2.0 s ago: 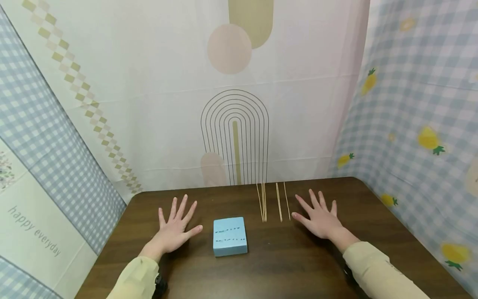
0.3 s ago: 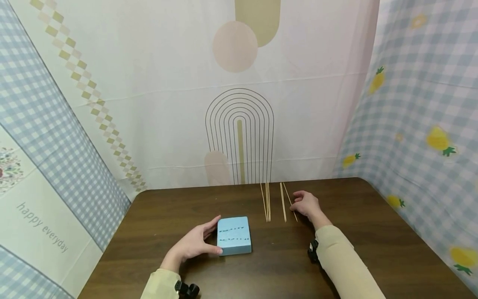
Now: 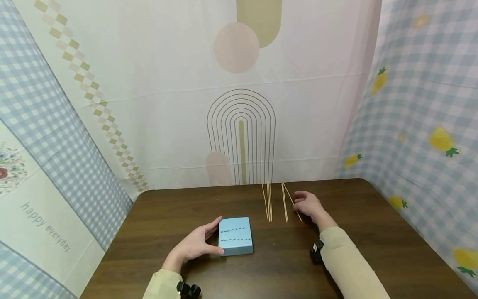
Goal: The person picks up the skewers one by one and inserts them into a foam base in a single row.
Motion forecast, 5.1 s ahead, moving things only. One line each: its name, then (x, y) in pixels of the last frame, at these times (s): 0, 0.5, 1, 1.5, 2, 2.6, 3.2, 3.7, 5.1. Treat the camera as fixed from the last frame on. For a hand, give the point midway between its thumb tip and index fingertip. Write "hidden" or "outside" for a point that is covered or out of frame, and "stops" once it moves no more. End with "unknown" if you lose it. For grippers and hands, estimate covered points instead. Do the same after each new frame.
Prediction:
thin wooden skewer: (293, 203) (291, 198) (272, 188) (246, 191) (228, 200) (225, 205) (221, 212) (219, 218) (222, 224)
right hand: (296, 201) (290, 196) (271, 188) (244, 196) (228, 205) (224, 211) (222, 216) (220, 224) (221, 231)

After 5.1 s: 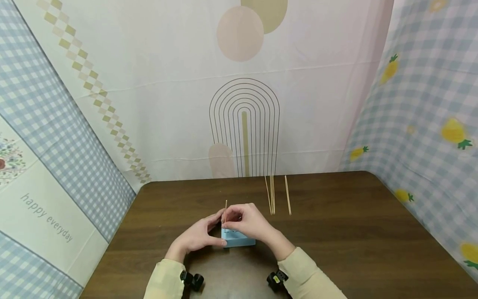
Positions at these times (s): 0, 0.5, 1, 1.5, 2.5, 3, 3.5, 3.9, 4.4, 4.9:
right hand: (225, 224) (225, 226) (227, 226) (226, 227) (227, 228) (235, 222) (269, 197) (288, 191) (291, 195) (291, 198)

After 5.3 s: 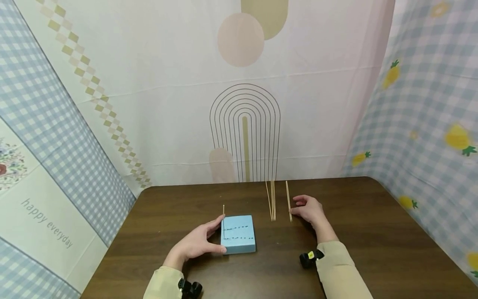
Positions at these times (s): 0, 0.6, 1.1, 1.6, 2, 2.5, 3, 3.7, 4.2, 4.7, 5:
thin wooden skewer: (289, 201) (290, 201) (292, 201) (294, 201) (293, 194) (291, 183) (273, 184) (260, 189) (252, 193) (251, 192) (246, 195)
right hand: (293, 205) (294, 206) (297, 206) (299, 205) (296, 199) (287, 190) (272, 190) (261, 193) (255, 196) (254, 196) (251, 197)

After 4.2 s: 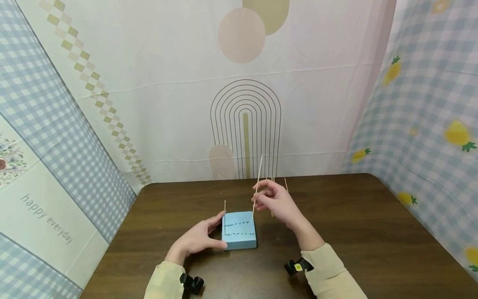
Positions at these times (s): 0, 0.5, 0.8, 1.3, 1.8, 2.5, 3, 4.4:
thin wooden skewer: (258, 186) (257, 186) (253, 188) (244, 196) (238, 205) (236, 209) (235, 211) (231, 217)
right hand: (256, 193) (255, 193) (252, 194) (242, 204) (237, 210) (235, 212) (235, 215) (232, 223)

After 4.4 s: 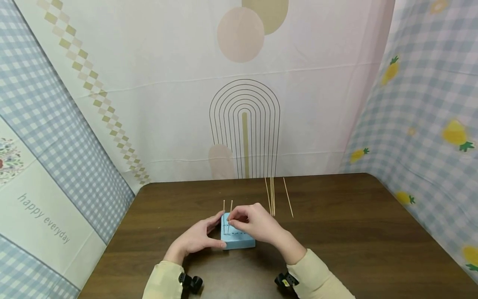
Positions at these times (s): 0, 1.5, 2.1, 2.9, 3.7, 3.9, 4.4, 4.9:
right hand: (231, 223) (230, 223) (232, 221) (253, 206) (290, 193) (289, 195) stops

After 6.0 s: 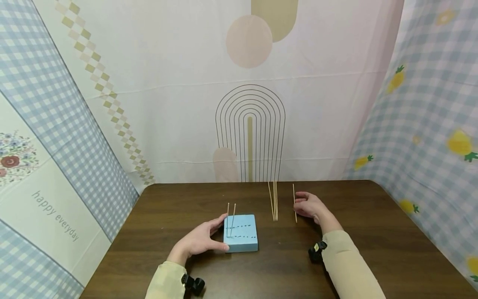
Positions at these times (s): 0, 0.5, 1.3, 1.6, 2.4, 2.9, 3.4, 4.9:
thin wooden skewer: (295, 203) (295, 203) (279, 189) (279, 189) (261, 194) (258, 196) (254, 200) (242, 215)
right hand: (296, 201) (295, 197) (278, 185) (278, 186) (258, 198) (255, 201) (250, 207) (241, 218)

